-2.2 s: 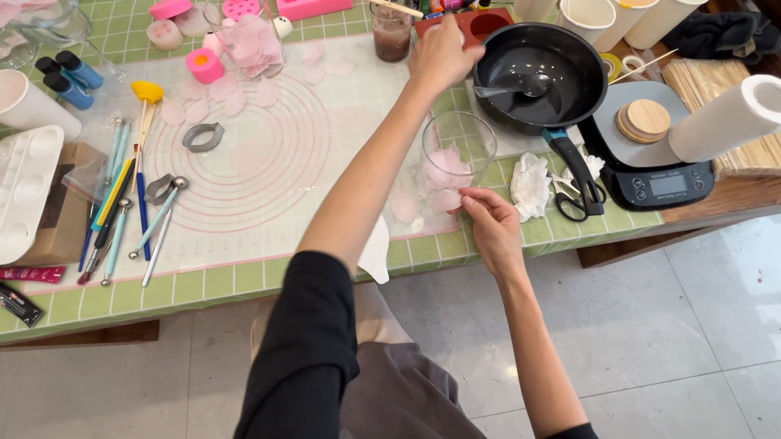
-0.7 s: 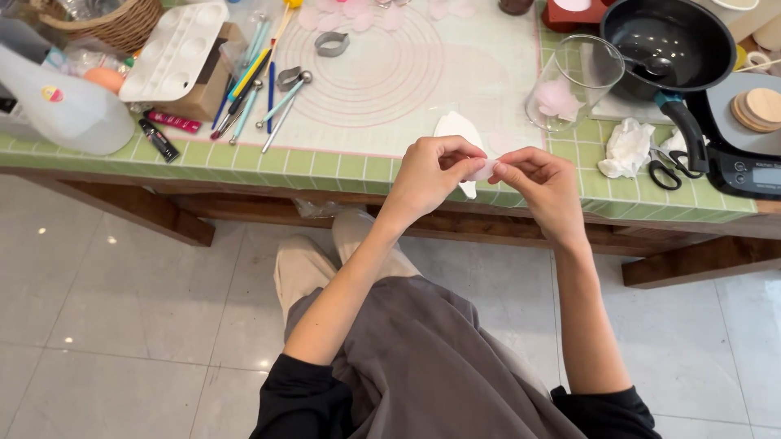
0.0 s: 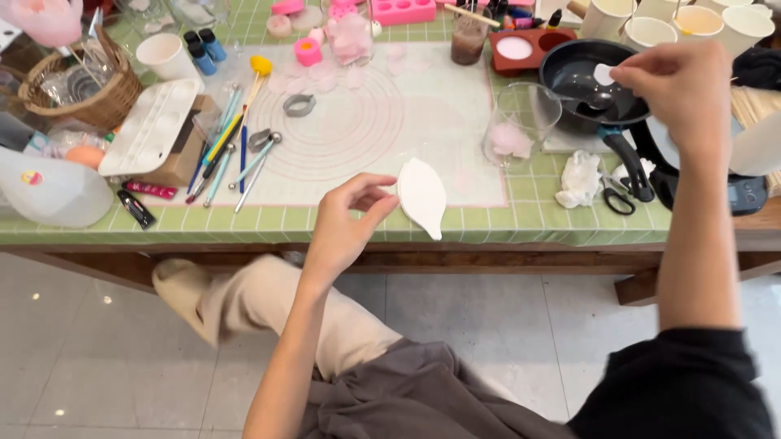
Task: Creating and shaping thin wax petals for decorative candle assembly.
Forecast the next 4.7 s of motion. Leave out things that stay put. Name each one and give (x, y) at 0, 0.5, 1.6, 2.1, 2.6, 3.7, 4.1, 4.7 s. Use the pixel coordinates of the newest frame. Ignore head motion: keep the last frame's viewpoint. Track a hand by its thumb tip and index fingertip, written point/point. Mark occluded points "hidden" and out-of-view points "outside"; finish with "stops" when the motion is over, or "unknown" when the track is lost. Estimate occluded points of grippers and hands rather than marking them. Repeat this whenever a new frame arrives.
small pink wax petal: (604, 74) (595, 104) hidden (581, 108) stops
thin pink wax petal: (476, 193) (476, 193) (476, 193) (476, 193) (478, 180) (428, 195) (436, 214) (436, 214)
thin pink wax petal: hidden hidden hidden hidden hidden hidden (437, 160) (477, 180)
white leaf-shaped veiner top half: (422, 195) (422, 195) (422, 195) (422, 195) (422, 195) (461, 143) (424, 183) (364, 214)
left hand: (396, 204)/(396, 186) (405, 201)/(411, 195) (458, 174)/(469, 171) (457, 180)/(465, 180) (480, 168)/(475, 164) (422, 178)/(419, 166) (434, 142)/(430, 125) (478, 166)/(475, 152)
right hand: (622, 74)/(624, 67) (594, 102)/(605, 93) (541, 194)/(535, 187) (537, 198)/(531, 191) (512, 207)/(509, 196) (505, 139)/(494, 148) (458, 201)/(460, 187) (395, 258)/(395, 245)

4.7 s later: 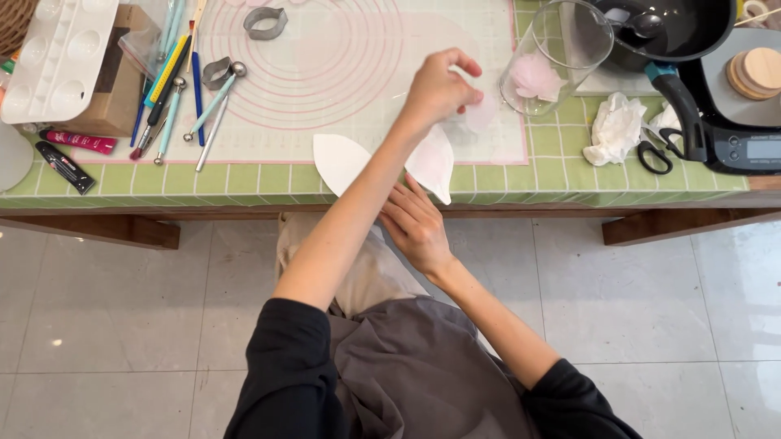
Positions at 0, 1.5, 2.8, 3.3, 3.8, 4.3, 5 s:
thin pink wax petal: (428, 161) (427, 155) (443, 205) (430, 206) (426, 204) (432, 218) (437, 204)
white leaf-shaped veiner bottom half: (431, 160) (424, 143) (418, 135) stops
teal large metal ball tool: (214, 102) (214, 102) (217, 95) (357, 211) (395, 232) (381, 223) (381, 226)
left hand: (482, 94)/(479, 75) (431, 173)/(427, 161) (214, 110)/(207, 98) (360, 219)/(359, 216) (395, 239)/(388, 242) (392, 234)/(372, 242) (391, 230)/(383, 219)
right hand: (382, 209)/(380, 195) (445, 194)/(443, 172) (495, 157)/(423, 139) (479, 157)/(406, 141) (478, 158)/(401, 141) (488, 165)/(411, 155) (493, 159)/(420, 147)

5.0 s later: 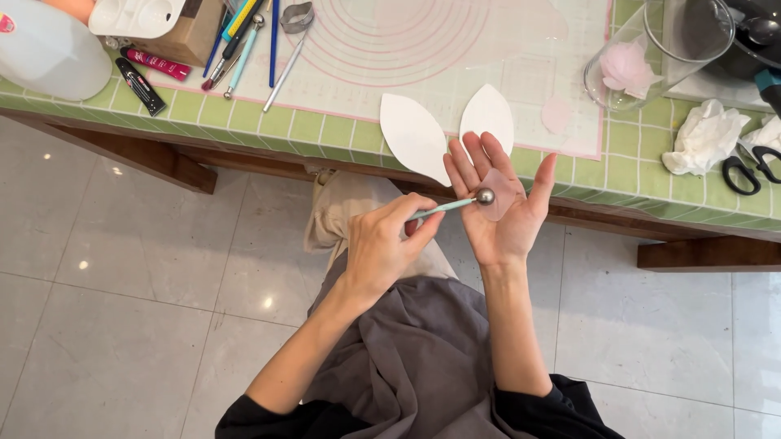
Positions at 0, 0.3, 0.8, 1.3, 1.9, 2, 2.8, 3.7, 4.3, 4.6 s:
teal large metal ball tool: (438, 209) (441, 203) (437, 210) (450, 212) (444, 192) (445, 202) (460, 195) (454, 193) (447, 203) (439, 198)
left hand: (441, 215)/(434, 203) (440, 208)/(424, 213) (443, 220)/(422, 218) (455, 222)/(440, 218) (439, 195)/(430, 208) (448, 209)/(441, 210) (456, 201)/(439, 209) (447, 197)/(431, 212) (440, 203)/(420, 220) (444, 205)/(417, 206)
right hand: (562, 158)/(484, 135) (554, 158)/(490, 145) (543, 154)/(487, 131) (538, 153)/(481, 133) (536, 154)/(484, 142) (542, 154)/(487, 140) (546, 157)/(489, 155) (548, 161)/(483, 148) (544, 160)/(487, 145) (536, 160)/(482, 151)

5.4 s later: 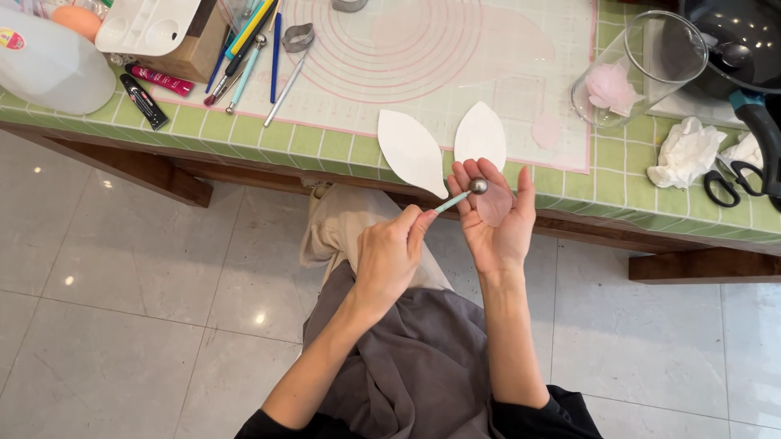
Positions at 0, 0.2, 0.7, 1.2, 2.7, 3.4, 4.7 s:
thin pink wax petal: (493, 204) (493, 199) (496, 207) (481, 208) (441, 210) (440, 211) (433, 196)
teal large metal ball tool: (441, 207) (454, 219) (455, 225) (295, 103) (277, 85) stops
left hand: (433, 213)/(416, 226) (445, 228)/(442, 228) (448, 228)/(437, 240) (309, 106)/(300, 110) (429, 199)/(437, 181) (426, 195)/(435, 188) (412, 170)/(425, 160)
right hand: (531, 170)/(481, 160) (545, 169)/(481, 151) (545, 171)/(479, 154) (519, 173)/(474, 151) (449, 199)/(427, 199) (444, 202)/(429, 199) (438, 209)/(427, 198)

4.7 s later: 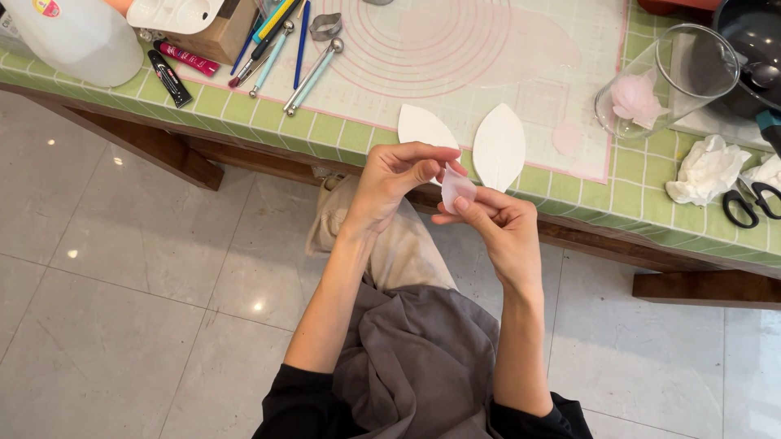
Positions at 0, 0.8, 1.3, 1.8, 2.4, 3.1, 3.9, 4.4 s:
thin pink wax petal: (456, 190) (483, 159) outside hidden hidden hidden hidden hidden
thin pink wax petal: (567, 137) (567, 137) (567, 137) (567, 137) (567, 137) (559, 122) (558, 128) (549, 156)
left hand: (440, 162)/(452, 154) (473, 158)/(482, 129) outside outside (539, 104)/(550, 102) (568, 105)/(561, 98) (556, 95)/(548, 66) (553, 126)/(551, 83)
right hand: (460, 204)/(449, 192) (493, 177)/(497, 150) (564, 159)/(561, 150) (563, 156)/(557, 148) (668, 184)/(650, 172) (739, 195)/(719, 182) (568, 158)/(556, 154) (605, 145)/(589, 131)

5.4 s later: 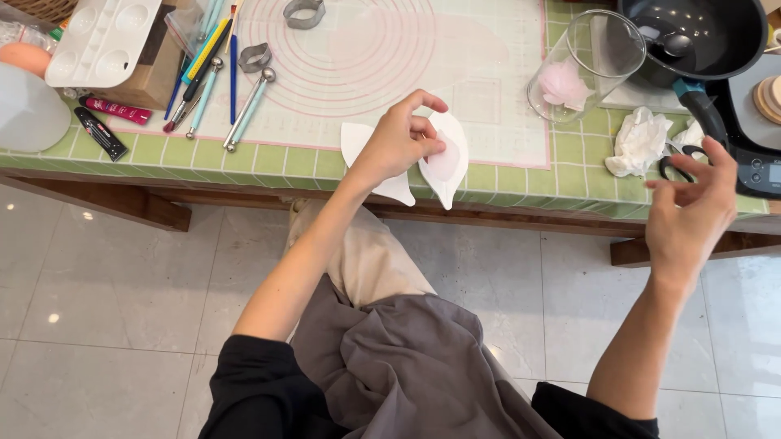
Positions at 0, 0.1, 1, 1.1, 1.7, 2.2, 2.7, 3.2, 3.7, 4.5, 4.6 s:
white leaf-shaped veiner top half: (364, 152) (364, 152) (381, 160) (380, 157) (435, 131) (448, 152) (449, 154) (454, 145) stops
left hand: (442, 144)/(443, 114) (443, 150)/(446, 119) (411, 169)/(402, 143) (406, 203)/(395, 162) (429, 133)/(440, 119) (438, 177)/(454, 166) (438, 195)/(455, 173) (452, 192)/(454, 181) (464, 176)/(465, 175) (441, 172)/(450, 174) (443, 172)/(448, 173)
right hand: (657, 169)/(675, 144) (661, 177)/(670, 163) (452, 213)/(453, 181) (452, 215)/(456, 173) (501, 150)/(489, 138) (475, 167)/(474, 157) (475, 173)/(477, 159) (482, 195)/(468, 173) (483, 185)/(473, 167) (478, 186)/(476, 163) (476, 188)/(474, 164)

